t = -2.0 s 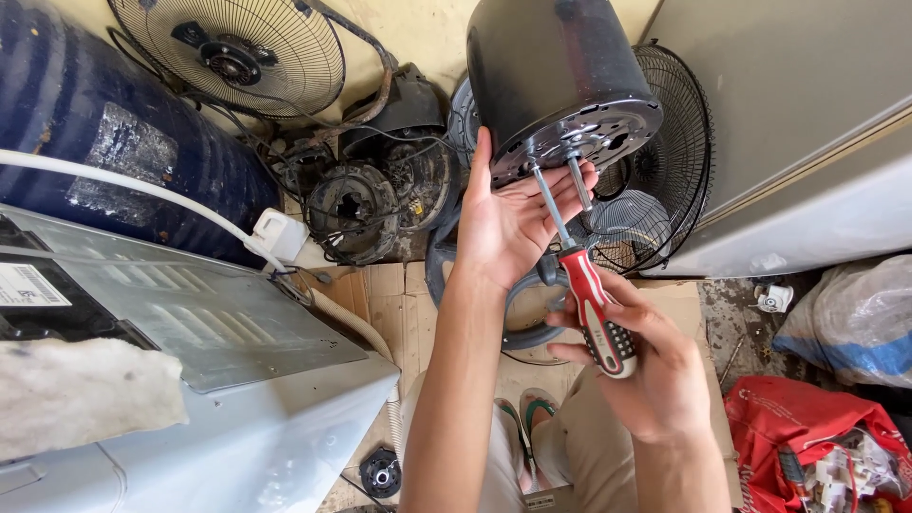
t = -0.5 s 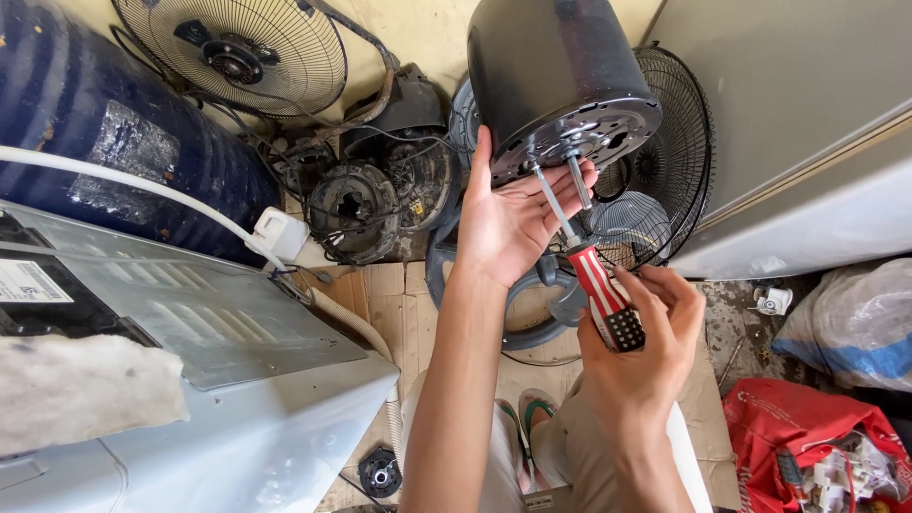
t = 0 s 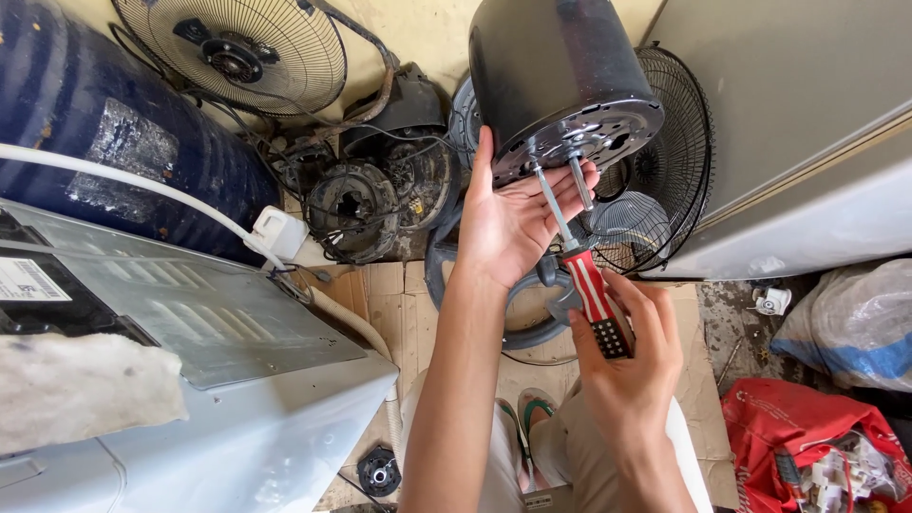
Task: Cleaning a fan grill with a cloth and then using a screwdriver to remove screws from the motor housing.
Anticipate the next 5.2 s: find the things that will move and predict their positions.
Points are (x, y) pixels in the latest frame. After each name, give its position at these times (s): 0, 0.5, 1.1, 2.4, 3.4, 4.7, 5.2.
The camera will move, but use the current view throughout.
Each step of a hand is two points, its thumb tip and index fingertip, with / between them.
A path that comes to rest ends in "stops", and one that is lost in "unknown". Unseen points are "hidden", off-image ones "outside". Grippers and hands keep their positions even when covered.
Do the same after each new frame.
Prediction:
flag-patterned screwdriver: (583, 271) (580, 271) (592, 288) (655, 262) (614, 265) (624, 255) (647, 251)
small metal screw: (532, 150) (535, 151) (526, 196) hidden hidden hidden hidden
left hand: (480, 132)/(578, 157) (484, 131)/(579, 151) (484, 131)/(586, 160) (474, 194)/(584, 178) (503, 153)/(604, 167) (489, 146)/(611, 159) (486, 148)/(609, 160)
right hand: (573, 318)/(605, 273) (562, 319)/(594, 278) (594, 337)/(609, 290) (664, 313)/(675, 266) (621, 320)/(635, 274) (615, 313)/(650, 257) (643, 331)/(691, 275)

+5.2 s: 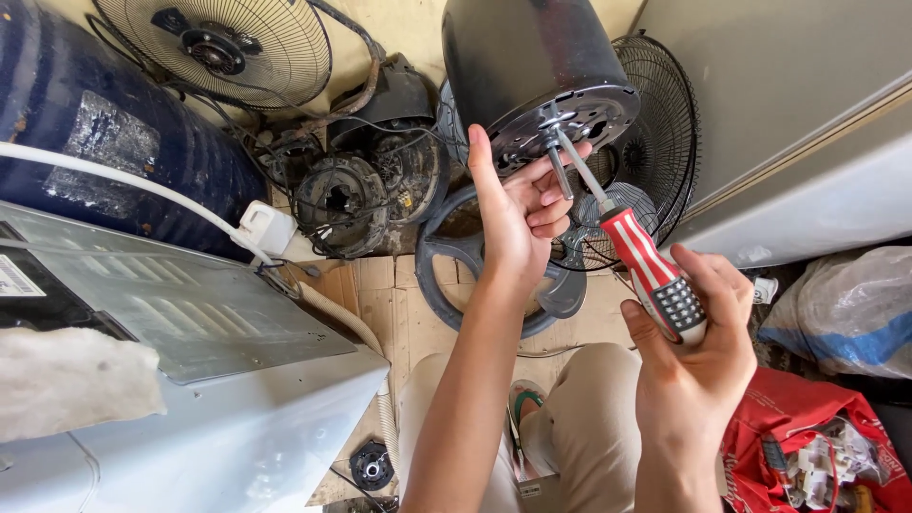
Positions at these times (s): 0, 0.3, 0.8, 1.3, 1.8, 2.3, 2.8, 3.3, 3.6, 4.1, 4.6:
flag-patterned screwdriver: (627, 235) (608, 238) (612, 242) (605, 244) (611, 245) (617, 238) (600, 239) (614, 236) (607, 236) (599, 238) (610, 234)
small metal screw: hidden hidden (558, 212) (563, 216) (555, 204) (554, 198) (551, 195) stops
left hand: (464, 138)/(588, 146) (463, 139)/(587, 146) (451, 163)/(573, 150) (490, 192)/(579, 148) (533, 163)/(580, 141) (533, 159)/(582, 135) (525, 159)/(579, 136) stops
right hand: (626, 316)/(671, 257) (610, 309)/(650, 259) (612, 316)/(660, 267) (609, 323)/(640, 279) (607, 312)/(647, 262) (622, 321)/(658, 265) (643, 324)/(633, 264) (614, 311)/(649, 266) (636, 310)/(663, 267) (593, 308)/(637, 263) (616, 315)/(672, 266)

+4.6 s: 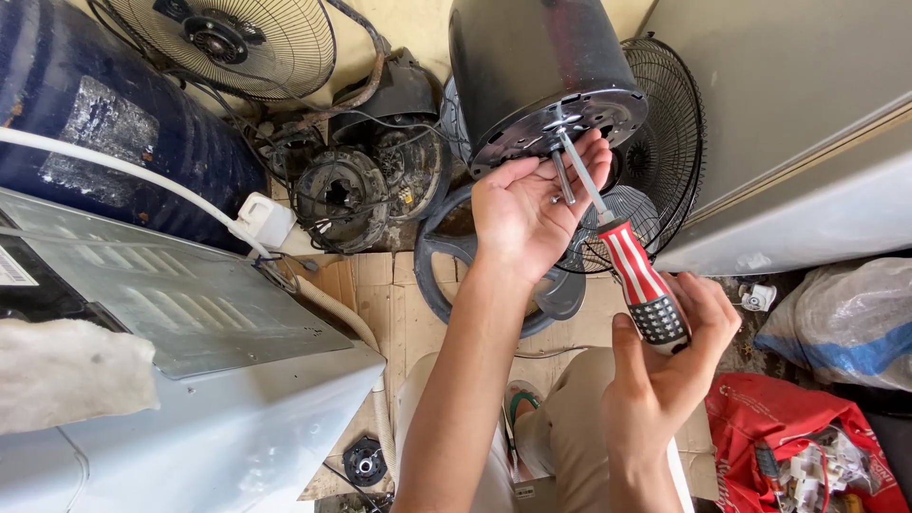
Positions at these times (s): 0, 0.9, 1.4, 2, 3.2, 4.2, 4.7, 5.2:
flag-patterned screwdriver: (620, 242) (605, 247) (585, 257) (605, 253) (622, 249) (619, 253) (613, 258) (606, 254)
right hand: (622, 325)/(682, 278) (591, 318)/(657, 295) (619, 304)/(602, 280) (600, 340)/(676, 286) (644, 318)/(661, 272) (616, 331)/(646, 276) (597, 327)/(624, 286) (594, 324)/(639, 273)

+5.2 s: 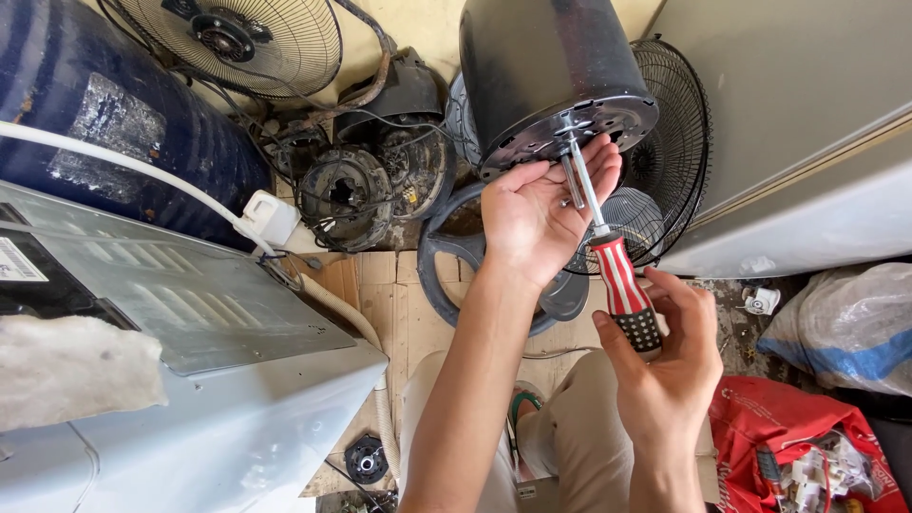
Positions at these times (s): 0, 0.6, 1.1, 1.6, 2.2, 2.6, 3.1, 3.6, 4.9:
flag-patterned screwdriver: (611, 255) (640, 275) (661, 285) (670, 268) (642, 261) (642, 262) (643, 261) (643, 261) (635, 259)
small metal screw: (566, 202) (565, 201) (564, 203) (584, 218) (585, 212) stops
small metal screw: (569, 125) (570, 170) (564, 191) (583, 208) (584, 200) stops
left hand: (545, 164)/(598, 141) (545, 163)/(597, 141) (547, 165)/(591, 142) (567, 185)/(621, 168) (567, 177)/(629, 157) (564, 180)/(626, 156) stops
right hand: (599, 325)/(644, 274) (642, 340)/(672, 292) (657, 357)/(703, 305) (661, 331)/(692, 293) (633, 319)/(658, 287) (637, 321)/(658, 287) (644, 322)/(659, 285) (646, 320)/(658, 285) (652, 334)/(658, 282)

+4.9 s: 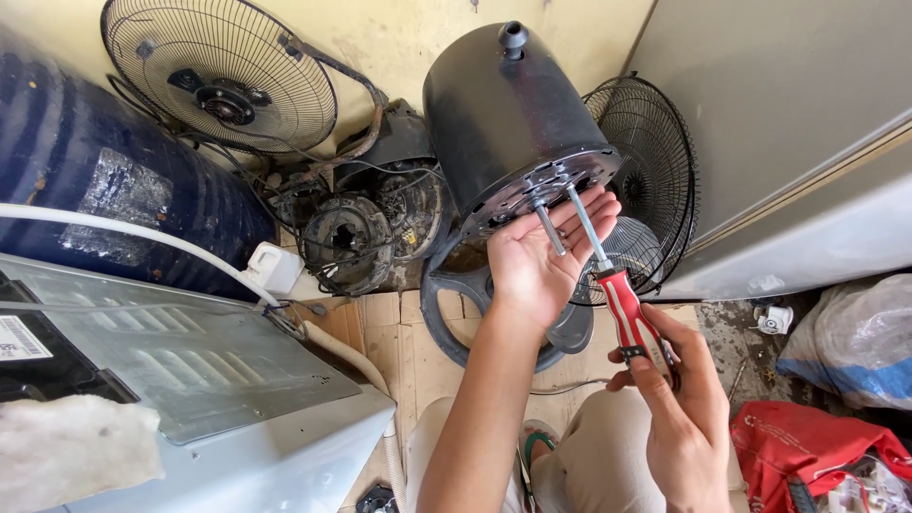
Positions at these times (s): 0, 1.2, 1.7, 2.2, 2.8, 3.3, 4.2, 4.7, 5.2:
flag-patterned screwdriver: (617, 291) (626, 287) (625, 287) (638, 291) (647, 291) (620, 295) (640, 307) (617, 305) (625, 300)
right hand: (640, 366)/(642, 312) (624, 348)/(657, 304) (634, 361)/(653, 307) (644, 364)/(682, 309) (649, 360)/(709, 313) (627, 361)/(639, 305) (665, 344)/(639, 322) (640, 340)/(618, 321) (659, 336)/(633, 319)

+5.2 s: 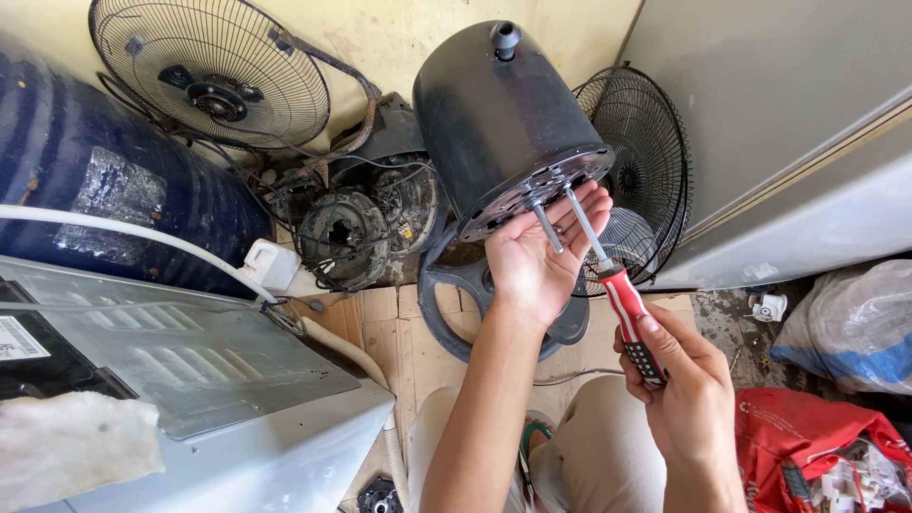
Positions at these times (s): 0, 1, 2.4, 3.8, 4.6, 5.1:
flag-patterned screwdriver: (618, 289) (635, 281) (634, 283) (614, 289) (622, 287) (629, 283)
right hand: (653, 324)/(627, 308) (645, 352)/(695, 294) (641, 349)/(675, 305) (607, 355)/(626, 307) (622, 353)/(663, 297) (629, 341)/(666, 296)

